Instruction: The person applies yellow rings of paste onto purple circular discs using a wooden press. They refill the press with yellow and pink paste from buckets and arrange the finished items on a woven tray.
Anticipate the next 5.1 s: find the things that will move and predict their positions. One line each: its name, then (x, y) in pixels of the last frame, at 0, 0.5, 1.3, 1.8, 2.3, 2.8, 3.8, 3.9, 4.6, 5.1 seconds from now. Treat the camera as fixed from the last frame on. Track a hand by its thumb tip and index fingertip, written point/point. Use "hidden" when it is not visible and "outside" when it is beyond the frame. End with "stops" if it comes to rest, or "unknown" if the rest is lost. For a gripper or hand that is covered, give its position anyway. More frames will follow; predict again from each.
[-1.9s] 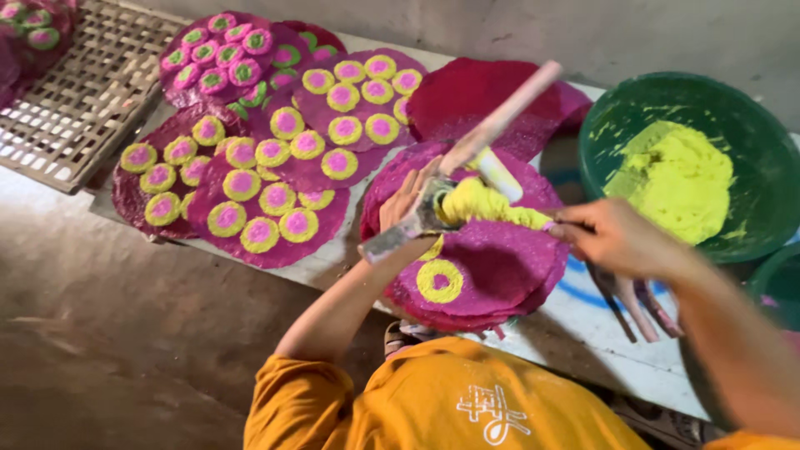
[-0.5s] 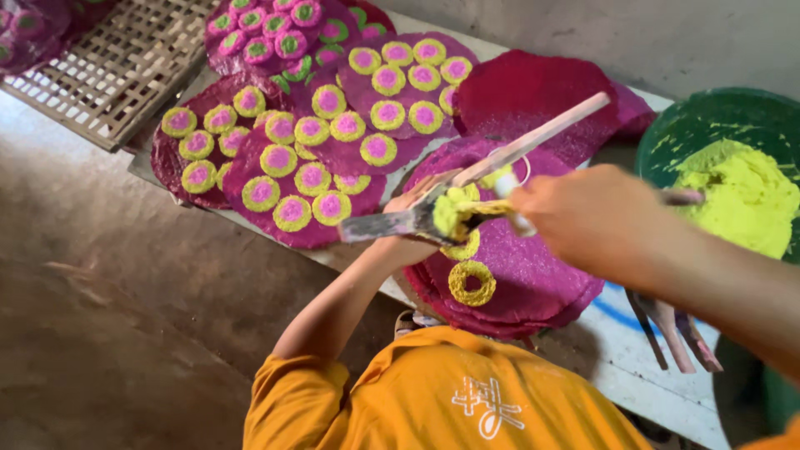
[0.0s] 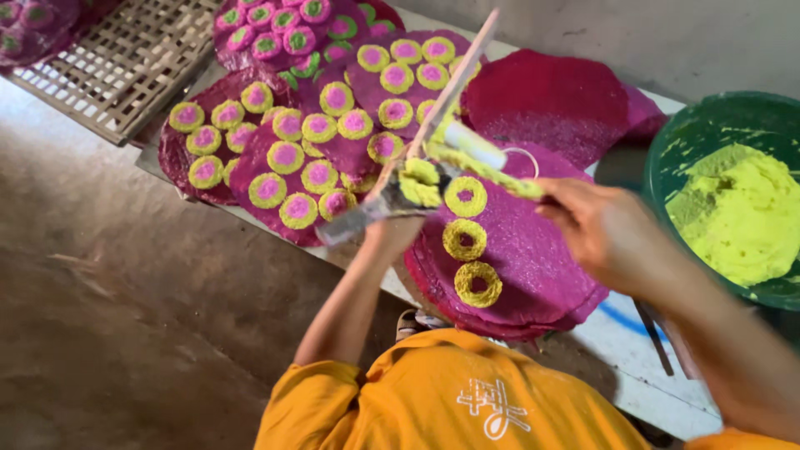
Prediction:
wooden press half with brass barrel: (410, 191) (442, 181) (453, 228) (447, 209) (421, 187) (500, 180) (532, 272) (516, 291) (516, 260) (588, 244)
wooden press half with plunger: (438, 122) (458, 96) (515, 194) (505, 166) (459, 121) (530, 89) (721, 269) (632, 320) (578, 274) (642, 280)
wooden paste spatula: (519, 188) (503, 196) (585, 240) (518, 205) (531, 197) (541, 210) (766, 264) stops
thin white guide ring: (516, 167) (516, 167) (516, 167) (516, 167) (516, 167) (516, 167) (516, 167) (516, 167) (516, 167) (471, 183)
left hand: (439, 177)/(430, 152) (448, 181)/(434, 135) (469, 236)/(469, 201) (465, 226)/(460, 193) (453, 175)/(442, 154) (504, 179)/(484, 117) (558, 315)/(560, 286) (538, 333)/(542, 301) (478, 257)/(503, 236) (418, 223)/(415, 208)
right hand: (546, 217)/(535, 189) (515, 226)/(504, 215) (512, 247)/(508, 233) (538, 218)/(532, 207) (547, 219)/(540, 198) (555, 229)/(550, 228) (686, 297)/(762, 216) (623, 336)/(660, 297) (573, 357)/(542, 321) (586, 334)/(570, 300)

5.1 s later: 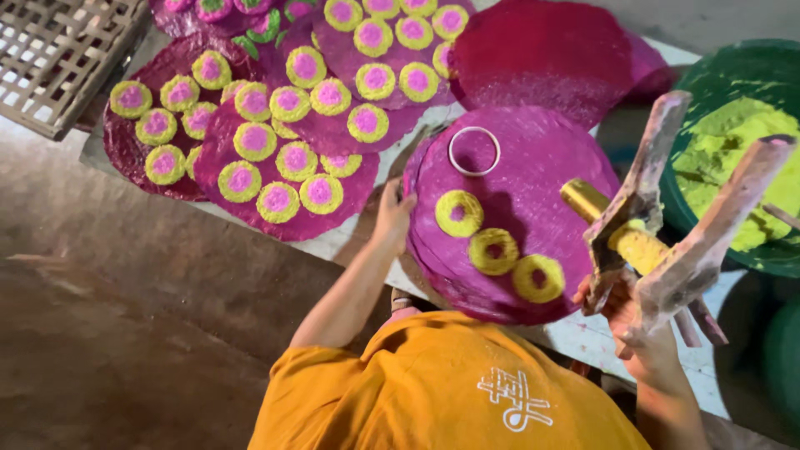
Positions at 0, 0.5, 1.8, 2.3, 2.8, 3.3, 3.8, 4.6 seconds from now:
wooden press half with brass barrel: (619, 228) (570, 210) (463, 186) (460, 192) (437, 174) (553, 169) (619, 210) (494, 158)
wooden press half with plunger: (681, 269) (634, 245) (496, 157) (482, 165) (462, 152) (601, 157) (675, 230) (526, 131)
thin white guide ring: (474, 150) (437, 186) (437, 186) (437, 186) (437, 186) (437, 186) (452, 175) (460, 148)
left hand: (415, 196)/(410, 179) (440, 221)/(437, 195) (373, 110)/(393, 94) (375, 119)/(389, 117) (359, 93)/(380, 95) (449, 144)/(459, 108) (454, 210)/(462, 131) (407, 49)/(449, 61)
right hand: (622, 333)/(596, 286) (586, 309)/(557, 263) (543, 170)/(546, 186) (516, 177)/(530, 233) (498, 173)/(524, 219) (620, 190)/(591, 227) (696, 265)/(599, 263) (560, 145)/(552, 198)

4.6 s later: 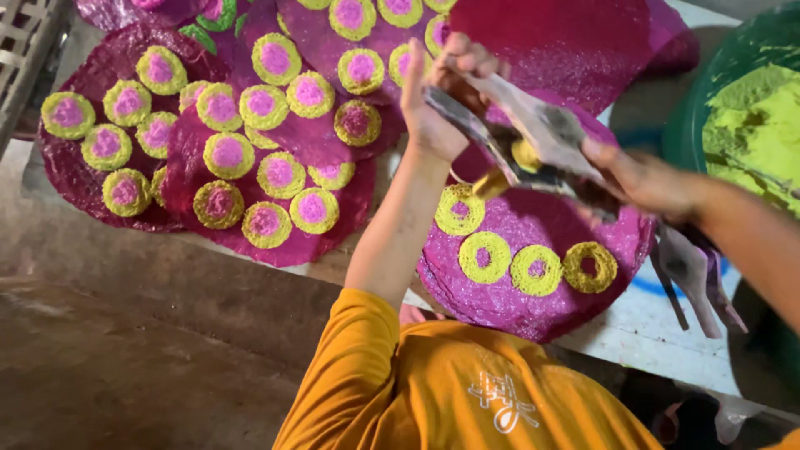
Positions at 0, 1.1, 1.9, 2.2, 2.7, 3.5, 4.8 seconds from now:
wooden press half with brass barrel: (515, 169) (476, 151) (652, 201) (693, 221) (618, 224) (535, 221) (598, 193)
wooden press half with plunger: (552, 135) (497, 125) (699, 201) (737, 240) (664, 218) (557, 193) (638, 191)
thin white guide ring: (472, 162) (472, 162) (484, 179) (541, 210) (534, 235) stops
left hand: (402, 45)/(457, 59) (391, 55)/(407, 69) (488, 197)/(463, 126) (527, 232)/(523, 157) (524, 232)/(519, 176) (463, 127)/(470, 148) (516, 238)/(495, 163)
right hand: (590, 145)/(576, 200) (533, 137)/(547, 180) (724, 270)/(641, 244) (758, 293)/(661, 274) (698, 275)/(632, 268) (589, 208)/(613, 246) (680, 240)/(632, 245)

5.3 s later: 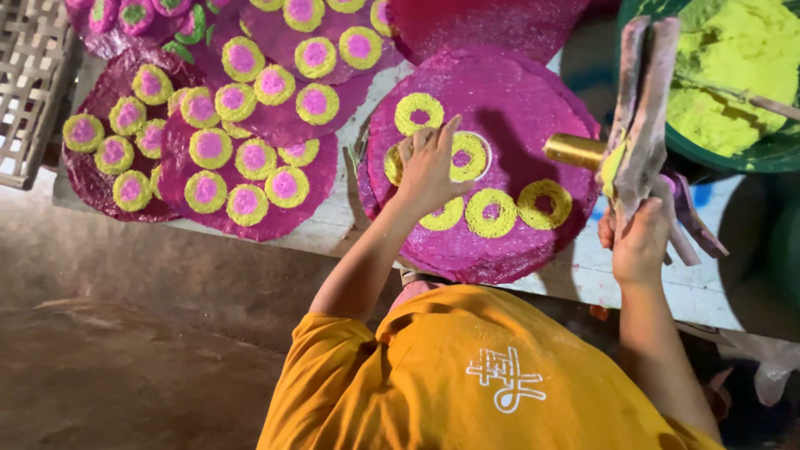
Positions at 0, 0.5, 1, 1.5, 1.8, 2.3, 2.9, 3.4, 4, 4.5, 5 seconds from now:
wooden press half with brass barrel: (606, 156) (651, 167) (527, 291) (510, 299) (421, 167) (529, 177) (481, 174) (415, 189) (418, 185) (415, 102) (502, 143)
wooden press half with plunger: (641, 150) (692, 163) (586, 328) (644, 358) (657, 212) (645, 120) (554, 108) (447, 109) (447, 106) (438, 6) (552, 83)
wooden paste spatula: (750, 99) (750, 99) (750, 99) (750, 99) (750, 99) (750, 99) (780, 47) outside outside (734, 27) (610, 120)
thin white guide ring: (465, 156) (532, 140) (525, 131) stops
left hand: (476, 188)/(453, 114) (541, 176)/(550, 81) (558, 362)/(604, 340) (510, 280)/(526, 266) (455, 213)/(477, 200) (547, 215)/(570, 194) (509, 198)/(511, 186) (445, 201)/(443, 188) (450, 197)/(449, 189) (453, 99)/(435, 73) (521, 158)/(517, 99)
right hand: (661, 207)/(620, 189) (686, 228)/(639, 215) (633, 346)/(651, 267) (740, 387)/(677, 352) (725, 205)/(742, 179) (760, 155)/outside (779, 62)/(794, 19) outside (689, 28)/(685, 34) (767, 46)/(753, 51) (632, 145)/(614, 125)

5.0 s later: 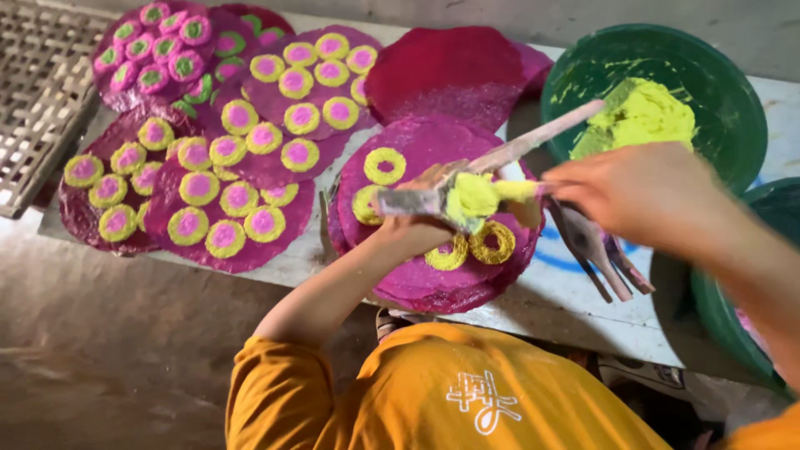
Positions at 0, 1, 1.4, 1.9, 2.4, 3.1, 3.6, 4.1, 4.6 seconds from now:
wooden press half with brass barrel: (456, 204) (411, 176) (406, 160) (405, 154) (488, 242) (442, 255) (537, 172) (498, 218) (475, 195)
wooden press half with plunger: (494, 160) (424, 96) (411, 85) (414, 92) (566, 186) (471, 243) (588, 168) (545, 201) (500, 174)
wooden paste spatula: (538, 189) (492, 194) (476, 211) (552, 164) (644, 183) stops
left hand: (472, 217)/(467, 171) (419, 168)/(410, 128) (413, 155)/(378, 104) (421, 160)/(399, 123) (482, 268)/(501, 245) (482, 285)/(492, 261) (458, 218)/(467, 200) (429, 162)/(466, 143) (397, 131)/(416, 138)
right hand: (554, 208)/(541, 193) (499, 224)/(498, 200) (493, 227)/(493, 207) (570, 201)/(562, 189) (603, 187)/(565, 127) (489, 274)/(483, 215) (602, 218)/(561, 226) (576, 217)/(542, 252) (531, 180)/(551, 231)

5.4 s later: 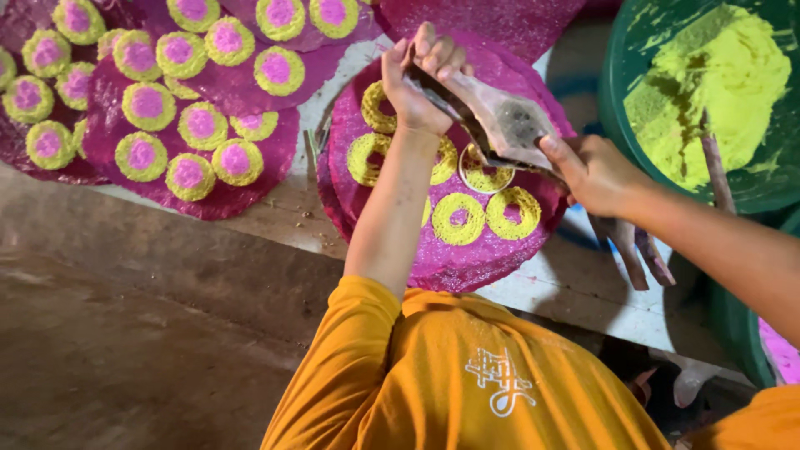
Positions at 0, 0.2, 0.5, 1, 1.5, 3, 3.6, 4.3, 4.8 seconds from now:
wooden press half with brass barrel: (481, 144) (486, 161) (569, 131) (674, 182) (718, 197) (608, 186) (481, 185) (387, 203) (381, 184)
wooden press half with plunger: (512, 122) (520, 135) (620, 122) (723, 199) (770, 217) (655, 204) (517, 171) (412, 176) (404, 166)
thin white guide ring: (486, 167) (486, 167) (486, 167) (493, 166) (474, 87) (402, 199) stops
stack of round purple mats: (445, 162) (445, 162) (445, 162) (445, 162) (456, 161) (460, 174) stops
left hand: (404, 44)/(420, 58) (420, 56)/(428, 73) (491, 81)/(511, 73) (482, 199)/(495, 120) (459, 71)/(439, 11) (378, 199)/(372, 190) (343, 132)/(379, 114) (261, 136)/(305, 150) (257, 116)/(298, 138)
right hand: (545, 139)/(564, 184) (554, 149)/(569, 200) (662, 146)/(645, 191) (759, 245)/(651, 238) (781, 273)/(675, 247) (662, 254)/(580, 238) (553, 204)/(505, 215) (447, 183)/(486, 217) (438, 175)/(456, 186)

